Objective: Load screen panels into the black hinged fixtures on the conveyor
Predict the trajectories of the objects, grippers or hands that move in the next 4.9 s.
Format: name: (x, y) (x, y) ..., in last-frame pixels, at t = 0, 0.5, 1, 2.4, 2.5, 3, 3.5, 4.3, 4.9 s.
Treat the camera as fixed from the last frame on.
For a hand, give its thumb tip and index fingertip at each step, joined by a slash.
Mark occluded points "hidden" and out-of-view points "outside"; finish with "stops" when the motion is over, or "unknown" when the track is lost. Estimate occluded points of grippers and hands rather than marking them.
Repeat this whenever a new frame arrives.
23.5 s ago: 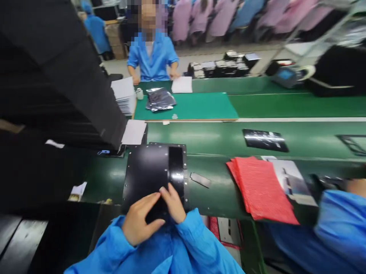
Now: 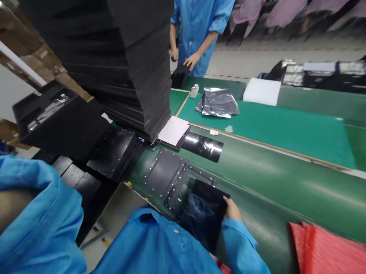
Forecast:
black hinged fixture: (178, 185) (176, 181) (175, 182) (181, 187) (187, 191) (191, 195) (194, 184) hidden hidden
black hinged fixture: (112, 152) (112, 152) (112, 152) (112, 152) (112, 152) (112, 152) (159, 174) (193, 196) (179, 183)
glossy black screen panel: (204, 213) (190, 193) (190, 192) (190, 192) (190, 192) hidden hidden hidden hidden
right hand: (222, 195)/(219, 195) (201, 192)/(207, 190) unknown

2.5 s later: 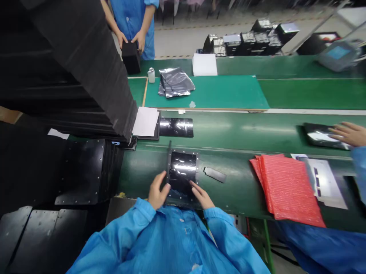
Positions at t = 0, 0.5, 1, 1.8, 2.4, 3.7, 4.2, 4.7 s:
black hinged fixture: (181, 176) (185, 177) (184, 166) hidden hidden hidden hidden hidden
black hinged fixture: (81, 172) (81, 172) (149, 174) (188, 177) (171, 172) (163, 169) stops
left hand: (166, 183)/(165, 170) (128, 174)/(123, 164) (134, 174)/(133, 167) (205, 194)/(190, 171) (145, 167)/(137, 158) outside unknown
right hand: (189, 188)/(186, 181) (197, 175)/(195, 171) (161, 167)/(163, 164) (203, 183)/(201, 176) (194, 191)/(192, 179) unknown

